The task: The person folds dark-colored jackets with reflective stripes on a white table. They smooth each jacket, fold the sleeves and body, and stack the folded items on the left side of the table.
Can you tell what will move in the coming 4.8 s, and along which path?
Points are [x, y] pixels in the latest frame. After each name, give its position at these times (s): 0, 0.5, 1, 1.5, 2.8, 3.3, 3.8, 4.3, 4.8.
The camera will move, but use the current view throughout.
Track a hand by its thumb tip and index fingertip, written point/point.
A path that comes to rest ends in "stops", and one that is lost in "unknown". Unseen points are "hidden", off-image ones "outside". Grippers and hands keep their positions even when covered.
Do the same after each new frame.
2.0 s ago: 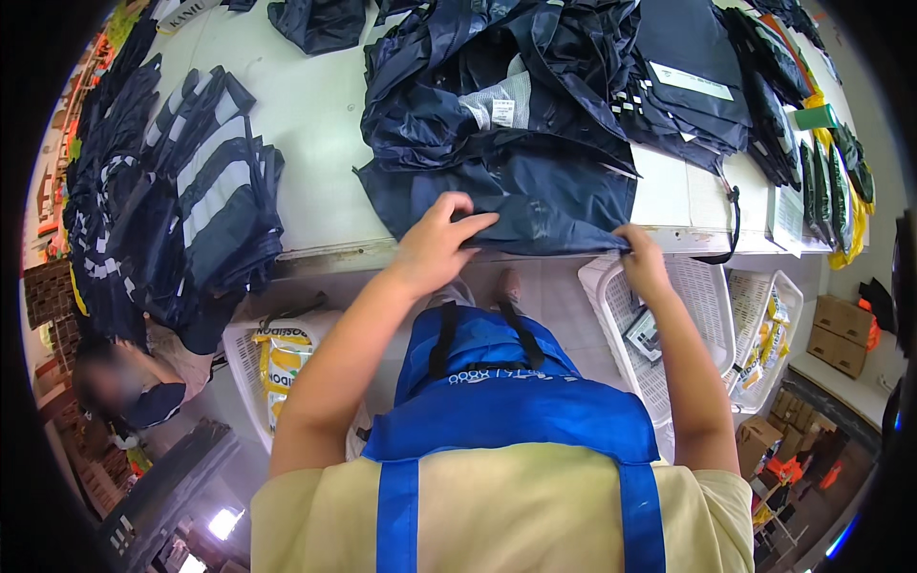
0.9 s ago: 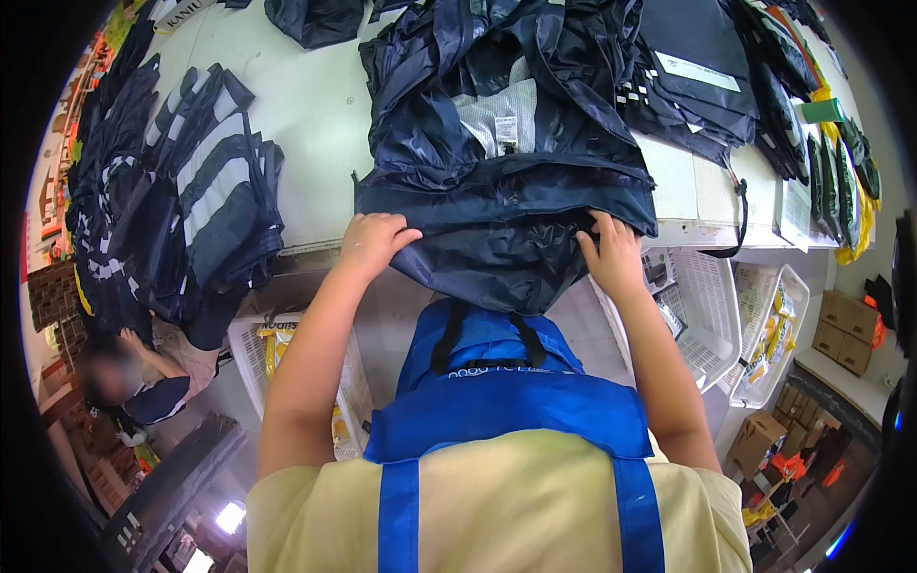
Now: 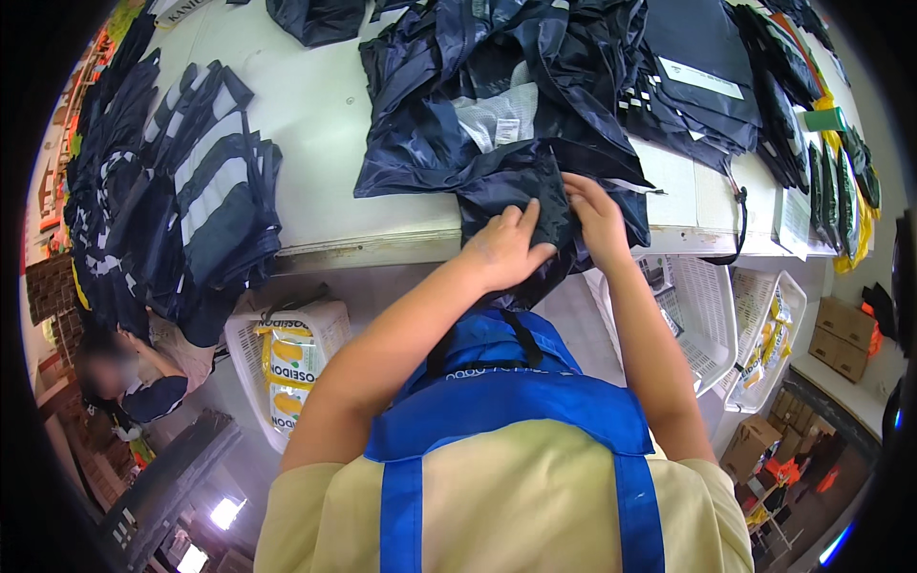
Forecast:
navy jacket with reflective stripes: [504, 122] [501, 128] [503, 121] [500, 129] [504, 132] [500, 109] [495, 101] [495, 91] [493, 84]
left hand: [547, 252]/[532, 203] [509, 280]/[545, 239] [488, 219]/[494, 181] [520, 244]/[543, 202] [513, 265]/[546, 209] [538, 260]/[549, 242] [508, 252]/[512, 244] [516, 230]/[515, 215] [513, 210]/[509, 192]
right hand: [571, 198]/[565, 175] [620, 240]/[617, 235] [539, 255]/[530, 239] [545, 287]/[556, 265] [558, 285]/[536, 274] [545, 225]/[567, 217] [543, 261]/[541, 235] [537, 226]/[532, 215] [540, 171]/[542, 162]

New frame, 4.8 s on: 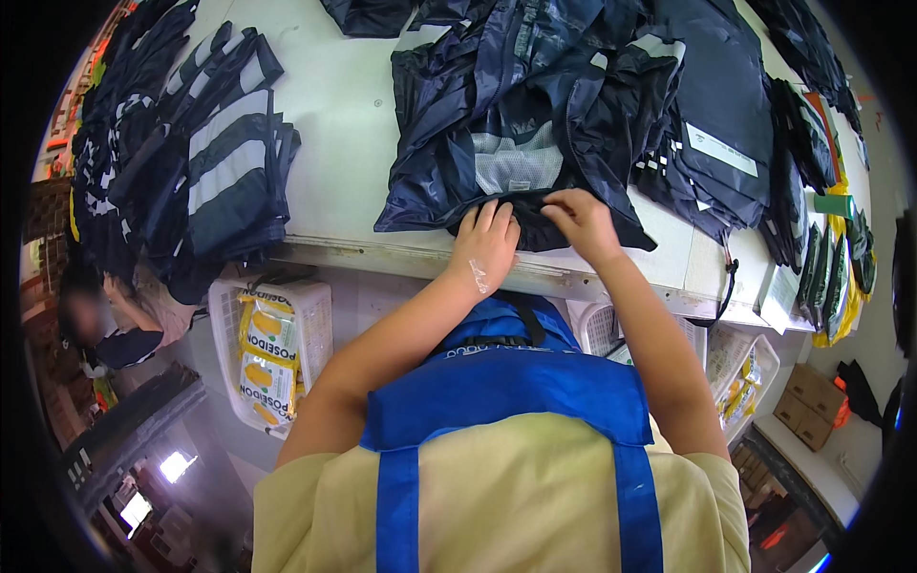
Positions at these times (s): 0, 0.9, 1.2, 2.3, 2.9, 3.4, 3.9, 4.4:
navy jacket with reflective stripes: [523, 117] [522, 114] [521, 114] [517, 112] [523, 112] [519, 106] [527, 114] [544, 107]
left hand: [514, 244]/[515, 225] [516, 232]/[508, 218] [487, 215]/[484, 196] [532, 226]/[545, 211] [563, 239]/[556, 231] [553, 243]/[543, 239] [412, 185]/[408, 175] [591, 192]/[579, 199]
right hand: [548, 212]/[551, 203] [542, 230]/[544, 215] [538, 218]/[538, 207] [562, 210]/[558, 190] [584, 248]/[575, 222] [566, 247]/[571, 233] [614, 242]/[615, 238] [728, 219]/[745, 210]

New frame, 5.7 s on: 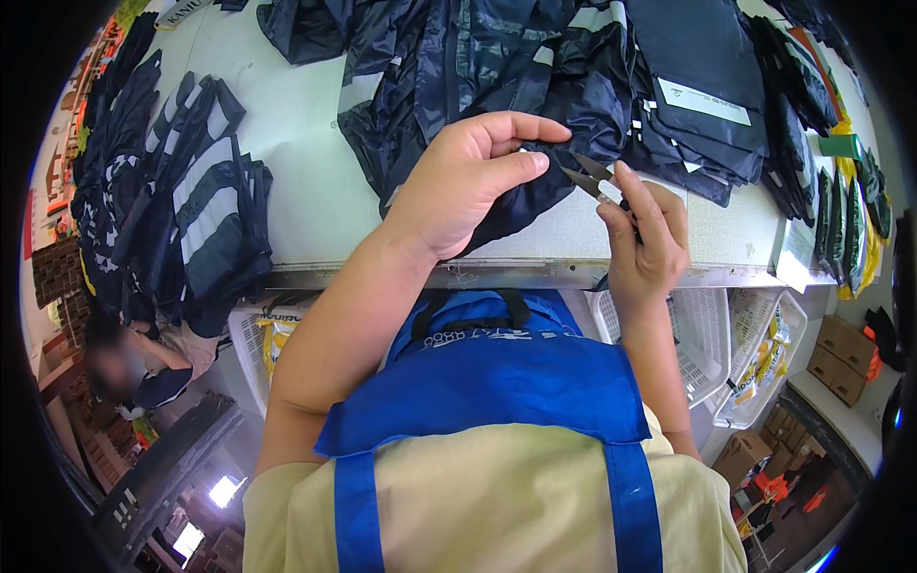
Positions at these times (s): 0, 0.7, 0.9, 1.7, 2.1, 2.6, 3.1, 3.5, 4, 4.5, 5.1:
navy jacket with reflective stripes: [484, 103] [479, 106] [481, 125] [417, 139] [419, 151] [424, 150] [428, 147] [440, 132] [483, 101] [428, 131] [366, 125]
thread snips with black strap: [602, 185] [681, 154] [703, 161] [477, 247] [459, 263] [473, 255] [466, 258] [508, 230] [539, 245] [458, 80] [519, 133]
left hand: [544, 164]/[562, 138] [498, 166]/[506, 110] [393, 239]/[383, 229] [432, 289]/[395, 235] [429, 293]/[401, 232] [444, 297]/[402, 231] [446, 291]/[398, 224] [456, 291]/[416, 224] [383, 127]/[339, 118] [401, 177]/[409, 158] [341, 146]/[381, 123]
right hand: [595, 204]/[619, 168] [650, 143]/[656, 157] [678, 151]/[678, 165] [472, 272]/[480, 234] [455, 284]/[461, 245] [467, 275]/[475, 241] [467, 275]/[470, 246] [501, 248]/[510, 224] [532, 250]/[532, 244] [437, 83]/[413, 93] [467, 156]/[444, 130]

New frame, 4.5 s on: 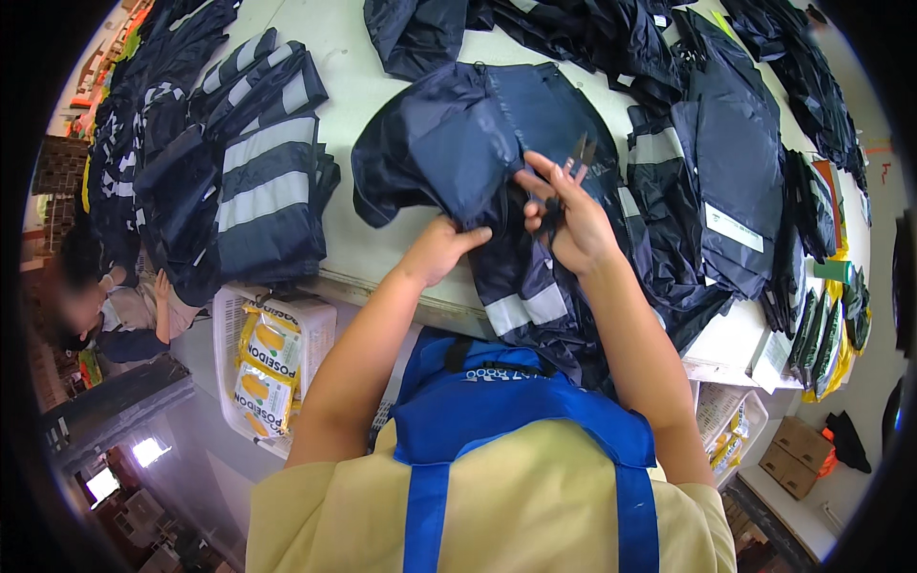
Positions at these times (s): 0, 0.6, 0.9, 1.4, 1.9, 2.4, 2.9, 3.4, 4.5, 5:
navy jacket with reflective stripes: [530, 201] [519, 190] [559, 199] [564, 210] [568, 222] [570, 235] [569, 244] [568, 249] [565, 246] [558, 236]
thread snips with black strap: [576, 169] [639, 248] [600, 278] [672, 312] [660, 346] [634, 286] [640, 294] [630, 301] [615, 313] [650, 260]
left hand: [489, 232]/[495, 214] [496, 201]/[533, 194] [559, 246]/[592, 266] unknown
right hand: [560, 166]/[529, 161] [603, 255]/[573, 218] [598, 262]/[608, 230] [631, 295]/[638, 290] [640, 351]/[641, 296] [627, 306]/[648, 275] [628, 314]/[653, 284] [633, 309]/[656, 290] [604, 325]/[636, 307] [649, 261]/[609, 261]

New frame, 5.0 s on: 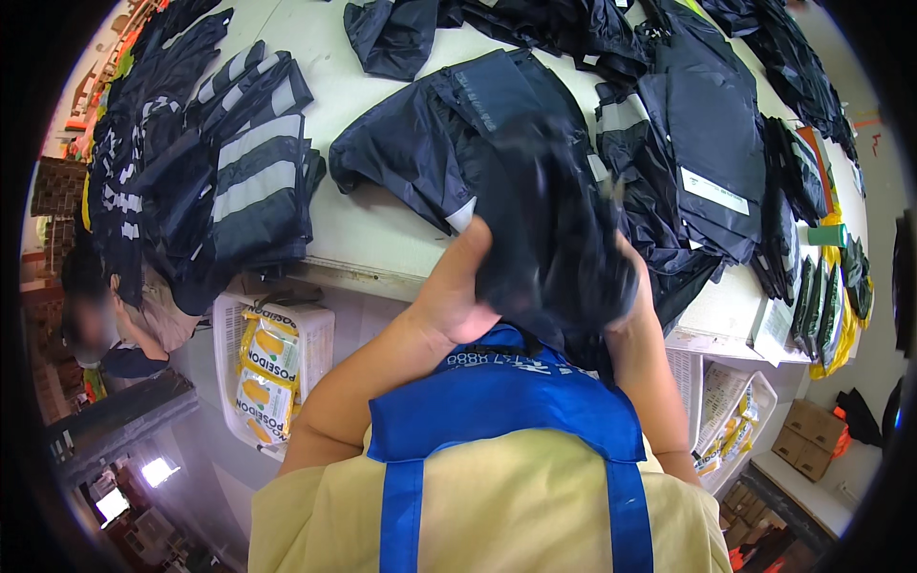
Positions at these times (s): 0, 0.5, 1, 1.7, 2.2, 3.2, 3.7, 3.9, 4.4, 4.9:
navy jacket with reflective stripes: [516, 186] [512, 193] [515, 202] [519, 201] [521, 200] [540, 186] [536, 186] [535, 188] [530, 209] [528, 206]
thread snips with black strap: [616, 208] [657, 218] [666, 298] [668, 271] [686, 262] [713, 263] [656, 302] [654, 303] [640, 307] [629, 269]
left hand: [487, 223]/[544, 212] [503, 281]/[519, 218] [488, 257]/[505, 200] [485, 284]/[487, 213] [495, 305]/[505, 265] [588, 316]/[644, 271] [584, 321]/[645, 269] [580, 320]/[639, 268] [409, 318]/[420, 279] [576, 322]/[598, 294]
right hand: [616, 209]/[576, 213] [671, 232]/[622, 229] [644, 334]/[631, 291] [621, 302]/[615, 285] [664, 274]/[649, 278] [717, 261]/[691, 253] [656, 320]/[669, 288] [654, 321]/[670, 288] [638, 302]/[632, 312] [602, 339]/[595, 258]

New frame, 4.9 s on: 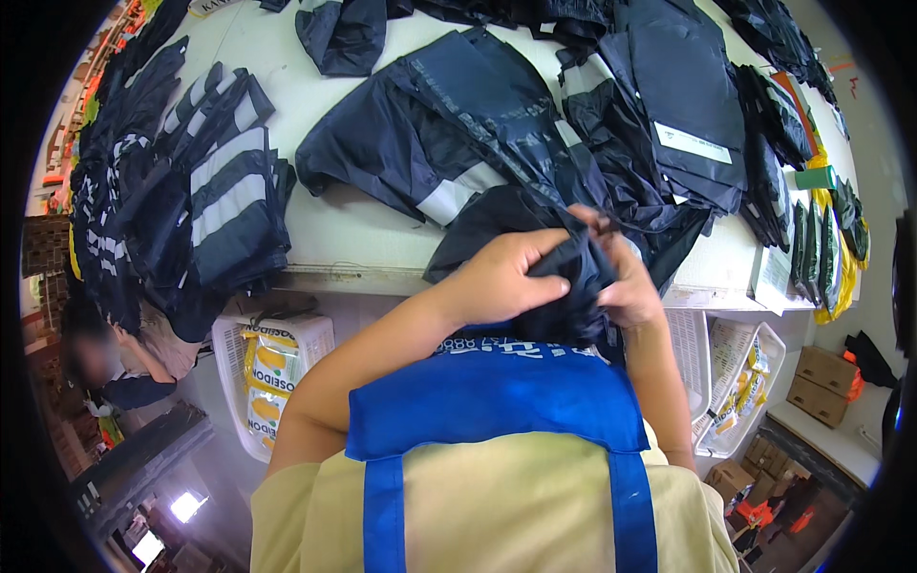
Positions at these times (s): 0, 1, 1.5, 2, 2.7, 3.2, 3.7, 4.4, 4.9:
navy jacket with reflective stripes: [494, 179] [459, 163] [447, 160] [424, 174] [411, 154] [488, 162] [484, 150] [477, 148] [474, 136]
thread snips with black strap: [609, 229] [580, 154] [568, 180] [544, 211] [580, 157] [633, 107] [590, 255] [692, 209] [600, 211]
left hand: [560, 290]/[580, 259] [535, 289]/[532, 268] [446, 211]/[444, 191] [422, 243]/[427, 193] [460, 264]/[471, 204] [440, 108]/[420, 53] [534, 209]/[541, 165] [523, 170]/[527, 127] [542, 188]/[535, 125]
right hand: [589, 304]/[572, 223] [549, 179]/[560, 150] [521, 219]/[557, 163] [503, 245]/[518, 202] [516, 181]/[557, 153] [605, 112]/[622, 107] [592, 261]/[580, 247] [697, 212]/[667, 184] [581, 225]/[611, 197]

